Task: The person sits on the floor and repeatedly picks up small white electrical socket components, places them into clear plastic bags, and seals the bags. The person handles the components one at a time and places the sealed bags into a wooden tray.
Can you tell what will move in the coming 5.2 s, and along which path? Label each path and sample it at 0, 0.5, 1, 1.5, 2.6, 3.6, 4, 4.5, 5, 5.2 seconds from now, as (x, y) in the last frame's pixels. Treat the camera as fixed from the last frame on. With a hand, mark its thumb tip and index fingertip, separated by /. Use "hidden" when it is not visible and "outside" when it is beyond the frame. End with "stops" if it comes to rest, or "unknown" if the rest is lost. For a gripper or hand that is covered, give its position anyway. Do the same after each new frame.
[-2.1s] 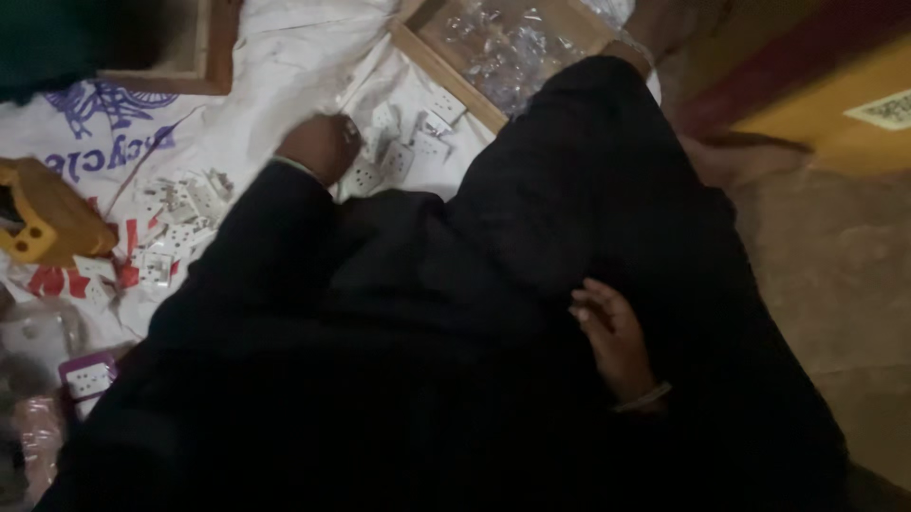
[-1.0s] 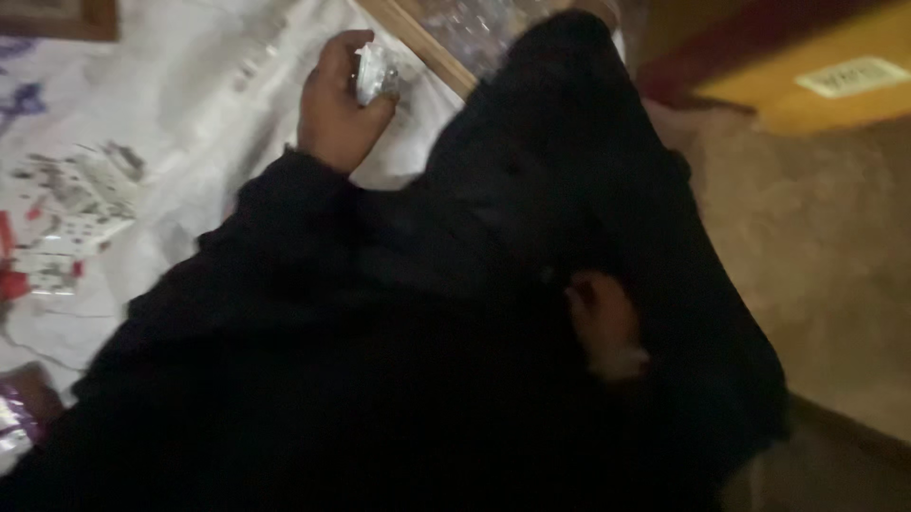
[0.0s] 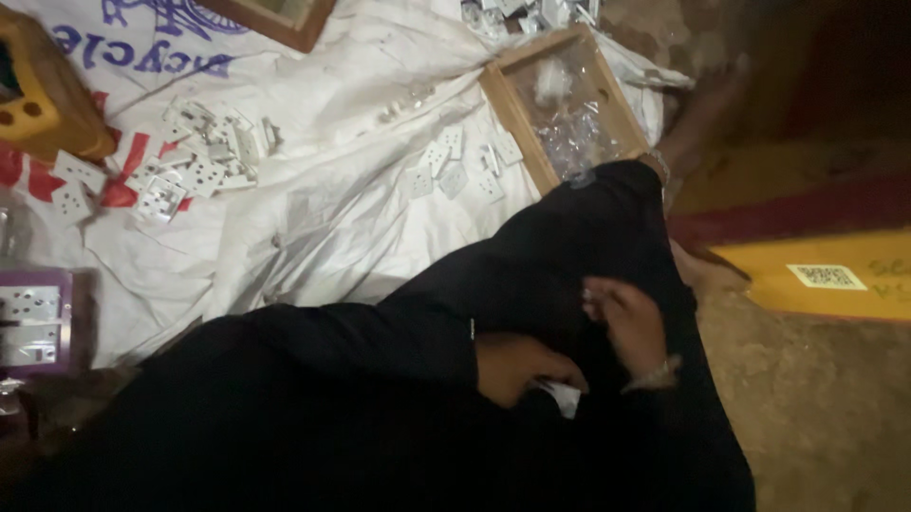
white electrical socket: (562, 397) (537, 377) (556, 341) (601, 356) (590, 356) (591, 359) (577, 358) (566, 349) (594, 369) (585, 363)
left hand: (537, 407)/(582, 391) (515, 394)/(552, 368) (585, 345)/(580, 328) (580, 349)/(589, 343) (591, 392)/(565, 366) (589, 390)/(550, 369) (597, 401)/(581, 350) (586, 392)/(557, 360) (608, 365)/(572, 357) (604, 403)/(584, 374)
right hand: (599, 290)/(588, 281) (548, 190)/(550, 165) (562, 338)/(563, 328) (635, 353)/(614, 325) (609, 337)/(594, 340) (627, 344)/(594, 334) (607, 337)/(576, 340) (593, 332)/(564, 339) (630, 358)/(582, 339) (605, 343)/(556, 342)

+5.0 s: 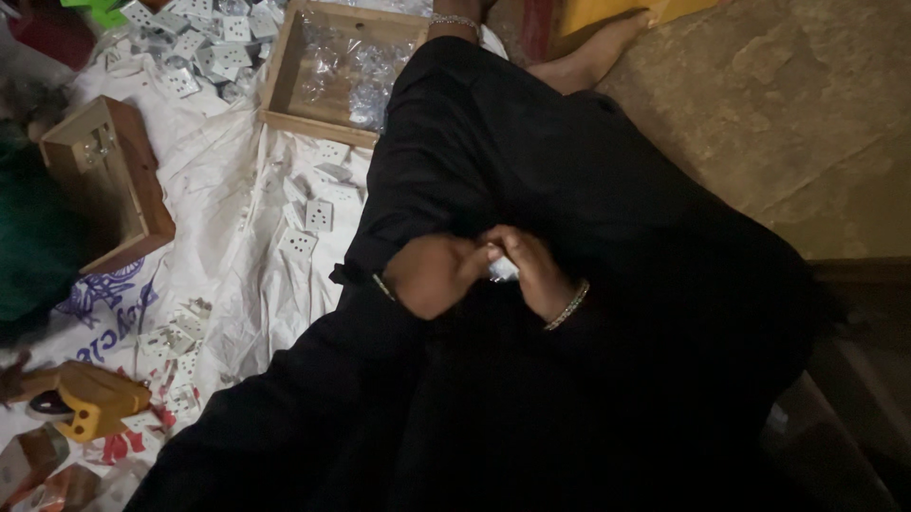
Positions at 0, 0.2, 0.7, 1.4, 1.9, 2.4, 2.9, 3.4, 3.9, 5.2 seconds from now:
white electrical socket: (501, 267) (500, 266) (493, 263) (529, 242) (515, 252) (534, 234) (531, 239) (529, 236) (518, 248) hidden
small screwdriver: hidden hidden hidden (502, 282) hidden hidden hidden hidden hidden (546, 291)
small clear plastic bag: hidden hidden hidden (516, 286) (516, 317) (528, 297) (518, 299) (516, 299) (490, 295) hidden
left hand: (497, 258)/(480, 273) (513, 296)/(494, 281) (505, 280)/(502, 295) (507, 309)/(482, 287) (507, 272)/(506, 261) (295, 199)/(285, 202) (285, 179)/(284, 179) (515, 269)/(506, 232) (498, 264)/(501, 254) (534, 284)/(527, 268)
right hand: (515, 231)/(482, 248) (514, 229)/(489, 262) (497, 260)/(481, 267) (561, 199)/(514, 238) (529, 218)/(498, 252) (512, 251)/(517, 227) (517, 235)/(507, 230) (526, 239)/(527, 219) (529, 223)/(516, 214) (551, 232)/(553, 222)

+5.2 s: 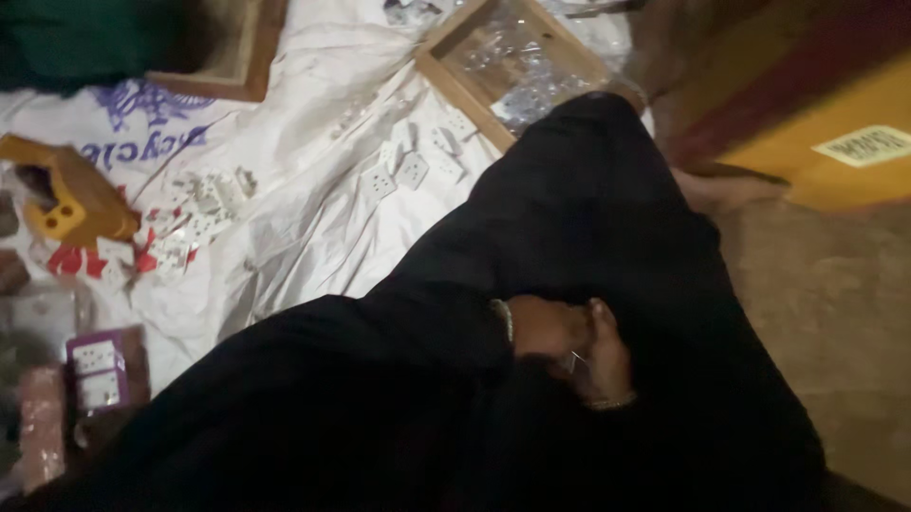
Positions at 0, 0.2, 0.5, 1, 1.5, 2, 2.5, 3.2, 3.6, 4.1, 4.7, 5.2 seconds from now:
white electrical socket: (411, 171) (411, 171) (411, 171) (411, 171) (411, 171) (424, 165) (438, 159) (584, 323) (581, 316) (568, 333) (582, 336) (582, 334)
small screwdriver: (578, 357) hidden hidden hidden hidden hidden hidden (564, 304) (565, 303) (566, 310) hidden hidden
left hand: (571, 345)/(571, 327) (612, 371)/(605, 352) (585, 357)/(594, 333) (562, 291)/(559, 275) (252, 156)/(218, 148) (423, 176)/(422, 174) (440, 168)/(435, 160) (575, 330)/(582, 302) (544, 304)/(558, 299) (561, 366)/(546, 304) (573, 368)/(548, 349) (571, 342)/(522, 360)
right hand: (601, 307)/(600, 298) (609, 312)/(602, 301) (629, 308)/(632, 295) (653, 297)/(645, 310) (609, 302)/(615, 292) (571, 334)/(569, 325) (617, 318)/(614, 306) (562, 324)/(580, 298) (599, 310)/(594, 289) (588, 310)/(564, 303) (615, 316)/(571, 308) (603, 319)/(588, 307)

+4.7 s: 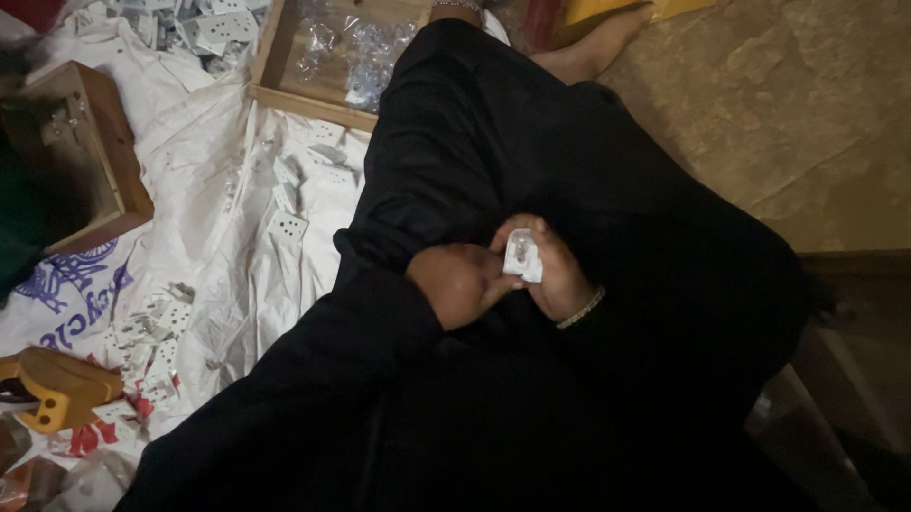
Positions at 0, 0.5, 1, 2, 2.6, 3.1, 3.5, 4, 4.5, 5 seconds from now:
white electrical socket: (522, 255) (520, 253) (523, 257) (510, 259) (510, 270) (535, 238) (523, 257) (532, 230) (523, 229) (516, 231)
small clear plastic bag: hidden hidden hidden hidden hidden (527, 288) (506, 305) (527, 274) (516, 276) hidden
left hand: (521, 289)/(499, 283) (521, 265)/(492, 304) (524, 295)/(488, 253) (510, 251)/(497, 267) (515, 277)/(503, 286) (526, 322)/(503, 305) (508, 274)/(526, 249) (356, 201)/(359, 189) (135, 304)/(146, 310) (247, 187)/(224, 180)
right hand: (541, 220)/(506, 235) (531, 230)/(519, 226) (536, 212)/(512, 236) (527, 232)/(493, 241) (509, 239)/(486, 270) (562, 195)/(522, 231) (542, 214)/(511, 253) (522, 239)/(514, 234) (510, 245)/(516, 229) (513, 241)/(517, 247)

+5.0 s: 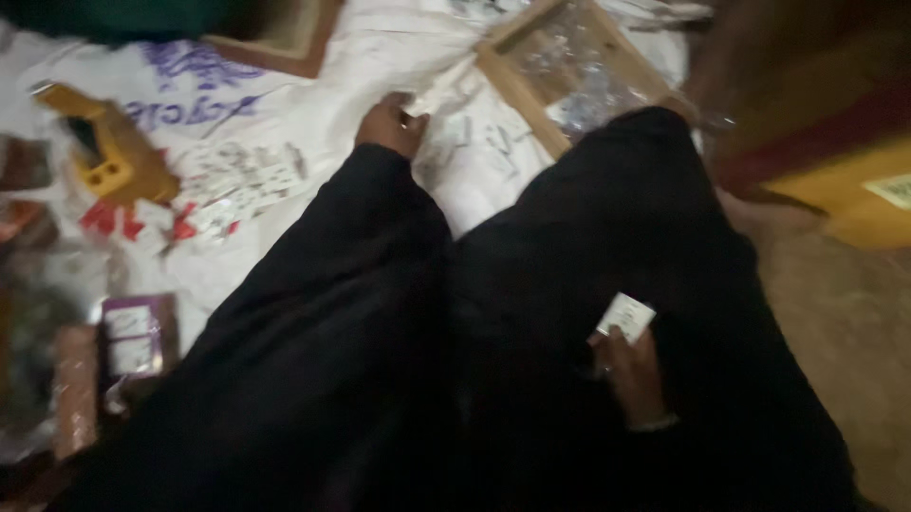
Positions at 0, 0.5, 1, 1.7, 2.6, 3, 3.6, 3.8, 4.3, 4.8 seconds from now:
white electrical socket: (625, 319) (591, 341) (590, 341) (595, 343) (456, 131) (355, 121) hidden hidden hidden hidden
white electrical socket: (430, 173) (430, 173) (430, 173) (430, 173) (430, 173) (430, 173) (430, 173) (430, 173) (476, 177) (531, 182)
small screwdriver: hidden (618, 294) (596, 293) (593, 288) hidden hidden hidden hidden hidden (514, 163)
left hand: (432, 120)/(415, 100) (619, 321)/(608, 318) (603, 315)/(588, 320) (598, 313)/(590, 318) (449, 110)/(442, 126) (351, 99)/(340, 110) (264, 140)/(248, 129) (362, 135)/(354, 118) (436, 164)/(428, 159) (514, 175)/(507, 162)
right hand: (610, 323)/(602, 327) (575, 358)/(578, 348) (586, 345)/(590, 336) (603, 342)/(613, 326) (606, 352)/(615, 343) (639, 325)/(636, 324) (660, 329)/(658, 328) (658, 329)/(657, 328) (642, 322)/(649, 321) (611, 329)/(618, 315)

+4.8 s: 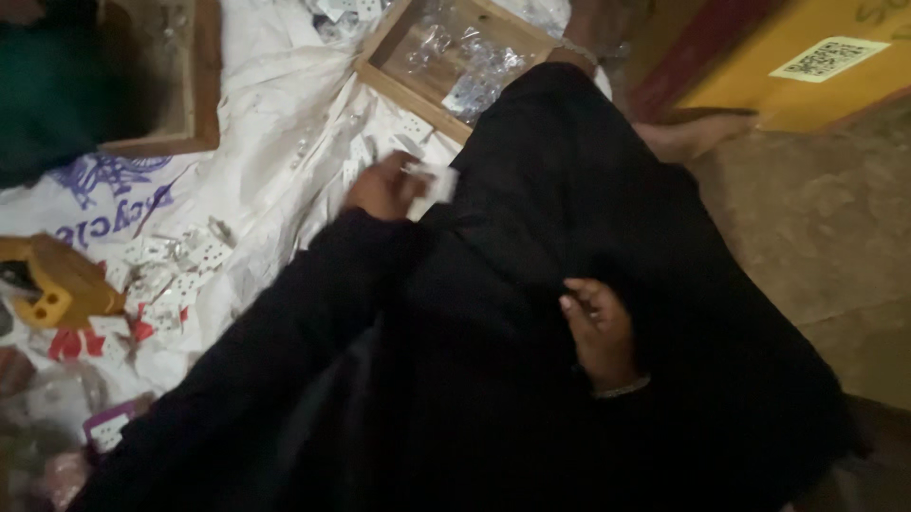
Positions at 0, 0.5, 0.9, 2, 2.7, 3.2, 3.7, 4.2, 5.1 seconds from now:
white electrical socket: (354, 175) (354, 175) (407, 201) (579, 288) (570, 297) (563, 302) (568, 306) (578, 295) (562, 303)
small screwdriver: (413, 169) hidden hidden hidden (575, 281) hidden hidden hidden hidden
left hand: (416, 181)/(407, 170) (170, 243)/(150, 242) (373, 184)/(351, 169) (561, 297)/(561, 265) (583, 334)/(546, 282) (573, 344)/(533, 297) (574, 343)/(542, 325) (566, 315)/(525, 340) (581, 341)/(550, 301)
right hand: (563, 298)/(568, 281) (564, 288)/(568, 279) (573, 292)/(576, 285) (591, 288)/(584, 261) (597, 276)/(578, 270) (583, 284)/(571, 278) (598, 289)/(565, 278) (587, 284)/(577, 273) (588, 270)/(563, 293)

